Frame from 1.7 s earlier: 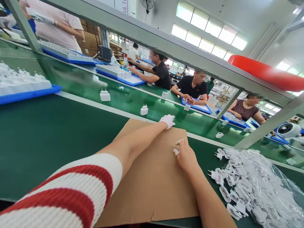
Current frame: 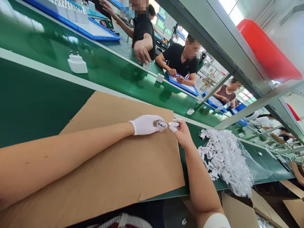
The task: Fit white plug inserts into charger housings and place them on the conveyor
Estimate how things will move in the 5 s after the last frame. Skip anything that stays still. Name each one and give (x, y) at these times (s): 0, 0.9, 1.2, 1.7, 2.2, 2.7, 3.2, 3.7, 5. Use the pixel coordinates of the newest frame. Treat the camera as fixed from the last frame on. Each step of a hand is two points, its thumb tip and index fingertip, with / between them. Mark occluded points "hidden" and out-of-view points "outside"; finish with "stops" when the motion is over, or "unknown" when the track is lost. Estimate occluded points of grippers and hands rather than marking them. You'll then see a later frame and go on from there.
white charger housing: (161, 125) (159, 125) (158, 126) (159, 123) (124, 80) (110, 73) stops
white two-pin plug insert: (173, 126) (163, 124) (160, 125) (162, 122) (125, 75) (110, 65) stops
white charger housing: (190, 111) (190, 111) (190, 111) (190, 111) (190, 111) (190, 111) (161, 96) (165, 99) (162, 128)
white two-pin plug insert: hidden hidden hidden hidden hidden (187, 132) (179, 126) (169, 129) (169, 126)
left hand: (161, 130)/(164, 125) (163, 131)/(161, 129) (165, 130)/(164, 129) (163, 126)/(159, 125) (141, 92)/(128, 81) (152, 104)/(153, 91) (159, 106)/(163, 101) (159, 106)/(161, 102) (162, 133)/(163, 130)
right hand: (169, 127)/(172, 121) (170, 127)/(165, 120) (170, 130)/(164, 129) (171, 122)/(175, 114) (201, 131)/(206, 131) (190, 134)/(186, 131) (179, 127)/(175, 125) (168, 130)/(168, 124) (168, 126)/(167, 122)

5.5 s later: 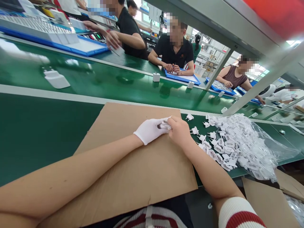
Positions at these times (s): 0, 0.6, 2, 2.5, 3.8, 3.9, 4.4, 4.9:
white charger housing: (163, 126) (167, 128) (168, 125) (167, 127) (139, 93) (137, 92) stops
white two-pin plug insert: (167, 124) (170, 124) (171, 124) (173, 126) (139, 90) (138, 88) (137, 85) (137, 85)
white charger housing: (224, 110) (224, 110) (224, 110) (224, 110) (224, 110) (224, 110) (224, 110) (210, 104)
white two-pin plug insert: (190, 117) (190, 117) (190, 117) (190, 117) (189, 121) (189, 122) (163, 133) (167, 133)
right hand: (174, 129)/(167, 127) (171, 123)/(165, 120) (172, 128)/(166, 123) (167, 128)/(166, 116) (192, 125)/(188, 118) (193, 125)/(188, 119) (161, 137)/(161, 131) (169, 136)/(166, 132)

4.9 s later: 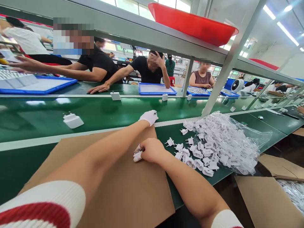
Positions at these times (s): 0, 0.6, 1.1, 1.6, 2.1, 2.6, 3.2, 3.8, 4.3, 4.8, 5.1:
white charger housing: (155, 116) (112, 155) (108, 154) (114, 153) (117, 150) (116, 151) (115, 151) (111, 146) (85, 123) (77, 124) (77, 124)
white two-pin plug insert: (138, 154) (130, 142) (134, 147) (134, 150) (137, 143) (121, 140) (118, 148) (117, 142) (86, 119) (73, 119) (73, 119)
white charger housing: (233, 109) (233, 109) (233, 109) (233, 109) (233, 109) (233, 109) (233, 109) (233, 109) (233, 109) (233, 109) (202, 117)
white two-pin plug insert: hidden hidden hidden hidden hidden hidden hidden hidden (137, 143) (126, 154) (131, 153)
left hand: (157, 117)/(157, 114) (140, 150)/(139, 143) (139, 150)/(139, 144) (139, 151)/(139, 145) (139, 151)/(139, 145) (139, 152)/(139, 145) (140, 150)/(137, 149) (136, 144)/(134, 143) (107, 120)/(97, 124) (154, 120)/(155, 108) unknown
right hand: (141, 158)/(137, 154) (138, 138)/(142, 132) (146, 140)/(146, 138) (145, 149)/(143, 148) (149, 143)/(144, 133) (141, 136)/(144, 130) (145, 147)/(136, 147) (150, 143)/(146, 129) (167, 139)/(162, 138) (145, 156)/(139, 153) (146, 156)/(139, 154)

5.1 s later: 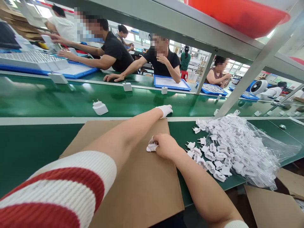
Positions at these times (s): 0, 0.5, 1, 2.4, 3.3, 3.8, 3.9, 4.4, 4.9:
white charger housing: (162, 117) (141, 130) (128, 140) (105, 108) (22, 106) stops
white two-pin plug insert: (152, 146) (144, 137) (110, 141) (102, 104) (10, 99) stops
white two-pin plug insert: hidden hidden hidden hidden (183, 141) (171, 138) (166, 142) (161, 144) (154, 143)
right hand: (157, 149)/(151, 146) (161, 128)/(162, 125) (156, 134)/(152, 131) (193, 129)/(201, 126) (184, 140)/(184, 136) (177, 133)/(171, 129) (173, 133)/(166, 130) (160, 148)/(157, 143) (153, 145)/(151, 141)

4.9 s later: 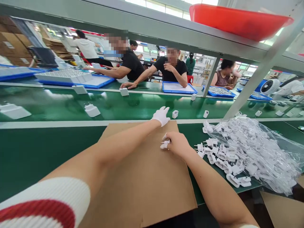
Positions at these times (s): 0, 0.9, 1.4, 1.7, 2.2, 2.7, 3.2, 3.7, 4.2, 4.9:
white charger housing: (175, 114) (162, 127) (154, 135) (150, 134) (145, 134) (145, 136) (151, 123) (126, 118) (93, 112) (93, 112)
white two-pin plug insert: (165, 144) (171, 133) (138, 127) (148, 128) (132, 132) (136, 135) (153, 120) (127, 116) (90, 109) (90, 109)
white charger housing: (206, 114) (206, 114) (206, 114) (206, 114) (206, 114) (206, 114) (206, 114) (206, 114) (166, 114) (153, 135)
white two-pin plug insert: hidden hidden hidden hidden hidden hidden hidden (187, 136) (178, 131) (158, 132)
left hand: (169, 119)/(168, 108) (166, 128)/(165, 128) (169, 140)/(168, 136) (169, 140)/(168, 136) (170, 139)/(166, 139) (169, 138)/(167, 138) (162, 125)/(158, 126) (150, 107)/(137, 102) (166, 118)/(165, 113) (171, 138)/(165, 137)
right hand: (165, 146)/(163, 141) (170, 133)/(171, 129) (167, 128)/(171, 125) (176, 132)/(176, 129) (172, 135)/(165, 129) (173, 137)/(165, 135) (190, 146)/(187, 133) (190, 138)/(185, 136) (173, 131)/(173, 129) (171, 132)/(166, 130)

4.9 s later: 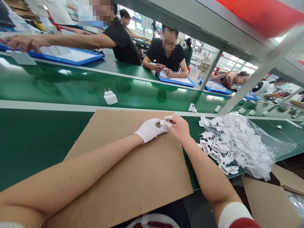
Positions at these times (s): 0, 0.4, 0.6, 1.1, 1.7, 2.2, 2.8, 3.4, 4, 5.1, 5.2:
white charger housing: (162, 125) (161, 124) (159, 124) (163, 126) (157, 110) (151, 96) stops
white two-pin plug insert: (166, 122) (164, 118) (162, 123) (167, 124) (157, 108) (147, 93) stops
white charger housing: (191, 108) (191, 108) (191, 108) (191, 108) (191, 108) (179, 104) (163, 105) (169, 119) (160, 124) (156, 124) (156, 123)
white two-pin plug insert: hidden hidden hidden hidden hidden hidden hidden (175, 121) (174, 121) (164, 122) (164, 122)
left hand: (170, 130)/(163, 128) (169, 129)/(163, 129) (169, 129)/(162, 129) (168, 127)/(163, 128) (156, 97)/(145, 87) (173, 112)/(173, 110) (155, 109)/(161, 105) (166, 124)/(161, 126) (166, 128)/(165, 124) (168, 127)/(164, 127) (168, 127)/(163, 127)
right hand: (170, 124)/(164, 121) (173, 123)/(166, 119) (172, 125)/(164, 122) (168, 123)/(166, 116) (169, 123)/(173, 120) (173, 122)/(174, 117) (172, 127)/(178, 118) (172, 123)/(175, 118) (172, 124)/(173, 118) (172, 127)/(163, 123) (172, 126)/(162, 123)

